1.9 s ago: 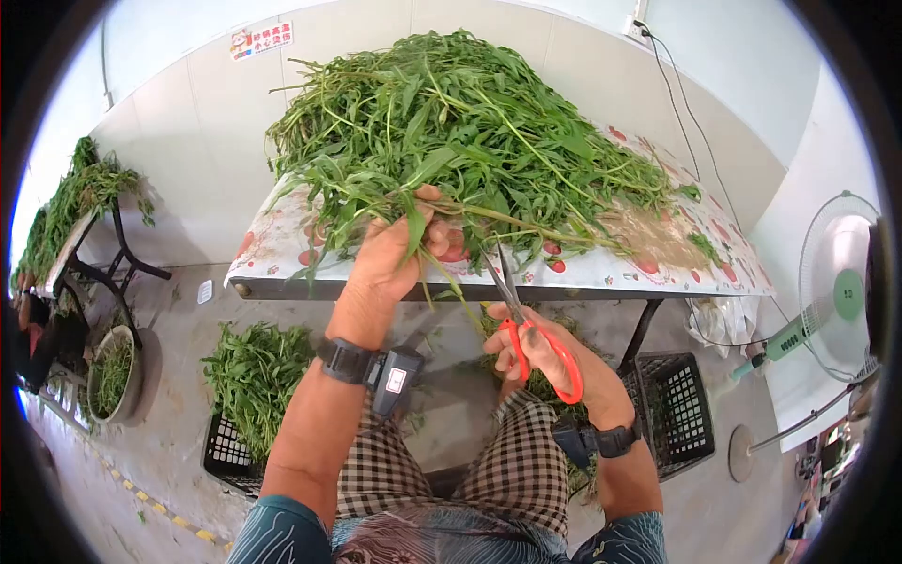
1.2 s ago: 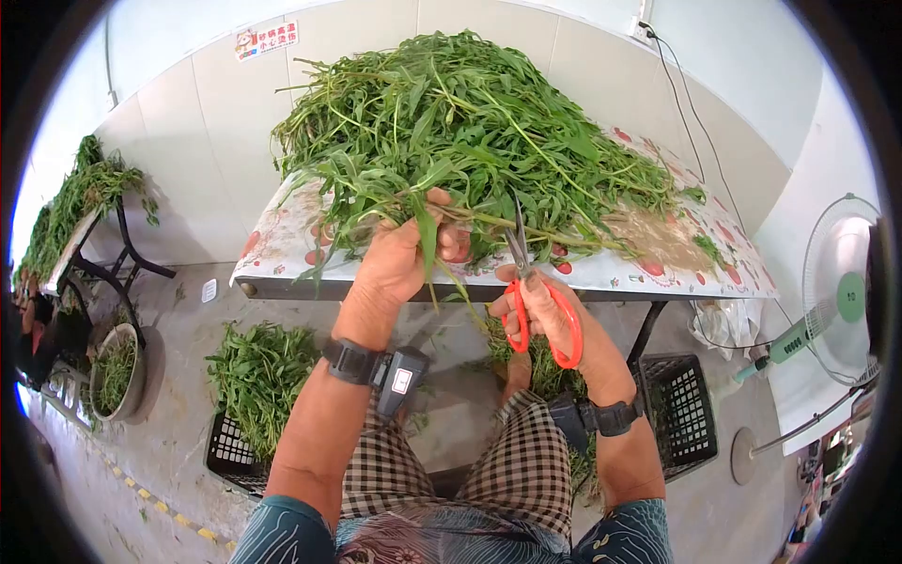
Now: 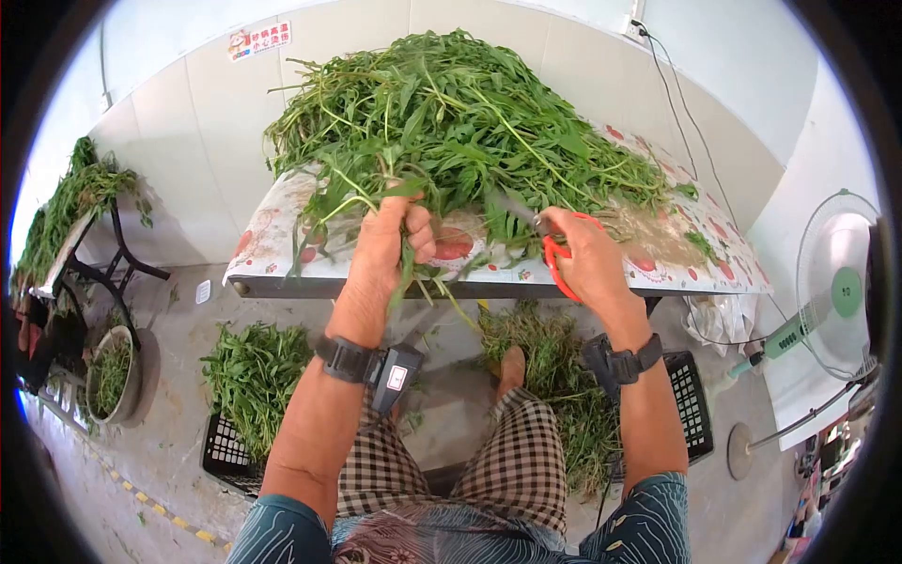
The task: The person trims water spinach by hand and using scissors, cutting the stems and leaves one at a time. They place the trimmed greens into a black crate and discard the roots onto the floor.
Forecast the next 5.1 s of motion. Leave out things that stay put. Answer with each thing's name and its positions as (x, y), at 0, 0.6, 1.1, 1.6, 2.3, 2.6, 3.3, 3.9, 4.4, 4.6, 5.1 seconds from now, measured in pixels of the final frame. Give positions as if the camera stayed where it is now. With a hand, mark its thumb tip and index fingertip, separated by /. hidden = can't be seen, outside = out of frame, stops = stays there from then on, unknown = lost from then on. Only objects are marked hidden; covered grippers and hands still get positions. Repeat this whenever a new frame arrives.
red-handled scissors: (547, 237) (588, 198) (639, 208) (545, 316) (522, 398) (503, 390) (490, 386) (476, 385) (484, 385) (489, 385) (497, 380)
bunch of water spinach: (386, 202) (392, 205) (420, 230) (416, 325) (235, 482) (244, 459) (259, 383) (267, 383) (279, 387) (279, 386) (296, 367)
thick water spinach stalk: hidden hidden (579, 247) (481, 316) hidden hidden hidden hidden hidden hidden hidden
left hand: (395, 179)/(412, 199) (413, 190)/(425, 194) (455, 233)/(476, 243) (447, 357)/(457, 372) (254, 499)/(257, 505) (261, 478)/(263, 482) (275, 403)/(260, 393) (283, 392)/(276, 395) (285, 391)/(289, 395) (281, 392)/(283, 393) (284, 369)/(291, 367)
right hand: (562, 245)/(553, 218) (589, 202)/(588, 175) (606, 216)/(604, 185) (510, 329)/(514, 294) (518, 383)/(512, 380) (495, 389)/(488, 383) (483, 382)/(478, 379) (468, 382)/(466, 380) (478, 381)/(472, 379) (482, 383)/(478, 380) (489, 379)/(483, 374)

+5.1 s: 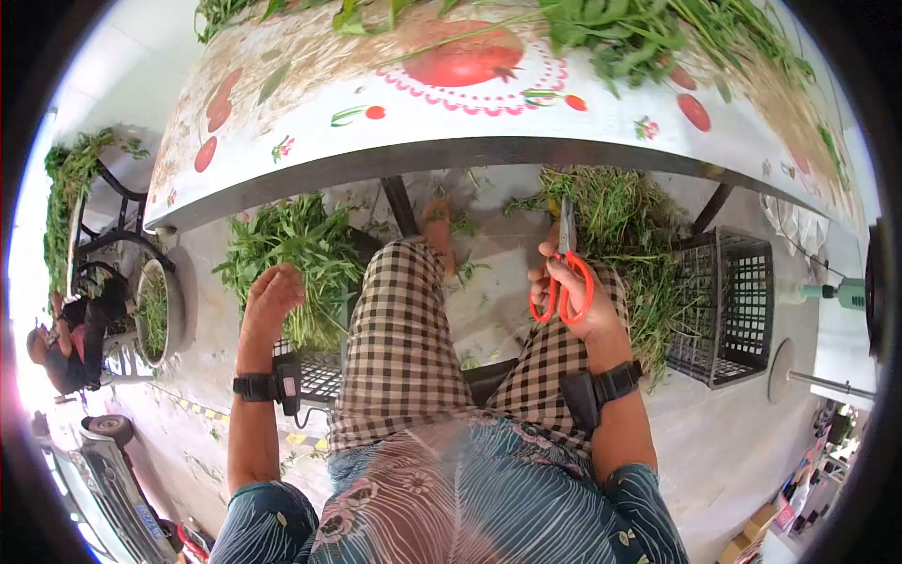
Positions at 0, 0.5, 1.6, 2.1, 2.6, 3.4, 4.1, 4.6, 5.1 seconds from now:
red-handled scissors: (565, 265) (575, 258) (558, 268) (528, 258) (566, 248) (604, 262) outside outside hidden
left hand: (281, 274)/(291, 268) (191, 279)/(213, 250) (310, 48)/(328, 49) (326, 50)/(333, 52) (313, 46)/(314, 57) (327, 55)/(336, 54) outside outside/(518, 5) outside/(513, 6)
right hand: (554, 264)/(546, 251) (569, 251)/(557, 243) (547, 270)/(543, 252) (513, 263)/(505, 248) (553, 249)/(546, 239) (587, 263)/(588, 244) (730, 2)/outside outside unknown

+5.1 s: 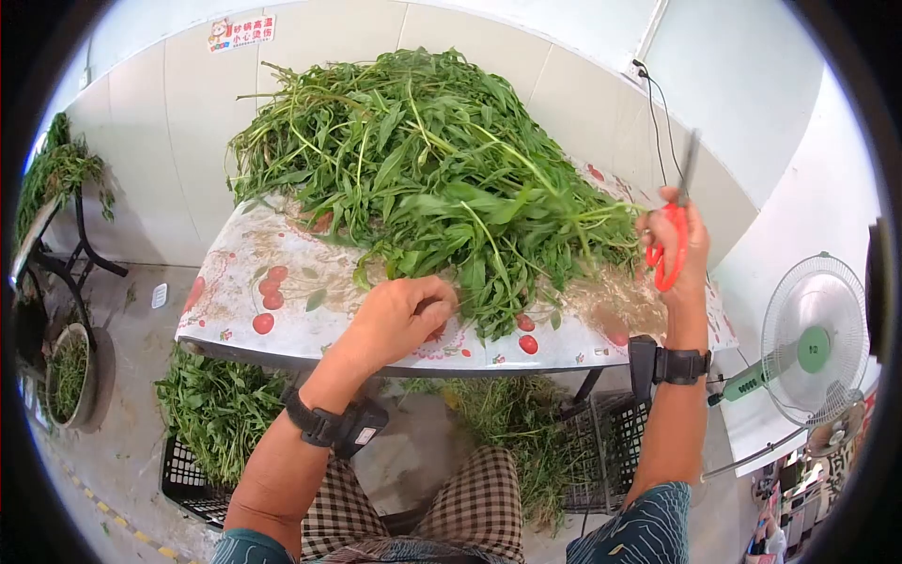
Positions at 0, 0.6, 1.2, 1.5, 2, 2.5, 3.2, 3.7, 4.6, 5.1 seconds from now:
red-handled scissors: (676, 219) (681, 114) (481, 297) (579, 234) (639, 209) (546, 291) (628, 283) (545, 411) (503, 391) (490, 396)
short leafy water spinach stem: (564, 202) (545, 110) (384, 252) (374, 256) (351, 266) (358, 273) (341, 275) (343, 277) (354, 283) (361, 299)
long water spinach stem: hidden hidden hidden hidden (545, 220) (417, 242) (403, 262) (407, 265) (414, 286) (411, 283)
left hand: (444, 307)/(447, 306) (443, 306)/(447, 307) (408, 267)/(425, 277) (374, 253)/(385, 251) (379, 257)/(386, 255) (390, 256)/(409, 262) (363, 244)/(374, 245) (366, 246)/(378, 248) (400, 268)/(413, 276) (429, 310)/(436, 314)
right hand: (653, 214)/(660, 195) (661, 96)/(664, 84) (461, 313)/(455, 285) (567, 231)/(571, 218) (616, 207)/(621, 188) (524, 306)/(517, 263) (617, 280)/(615, 265) (543, 453)/(519, 391) (503, 389)/(473, 374) (485, 423)/(467, 381)

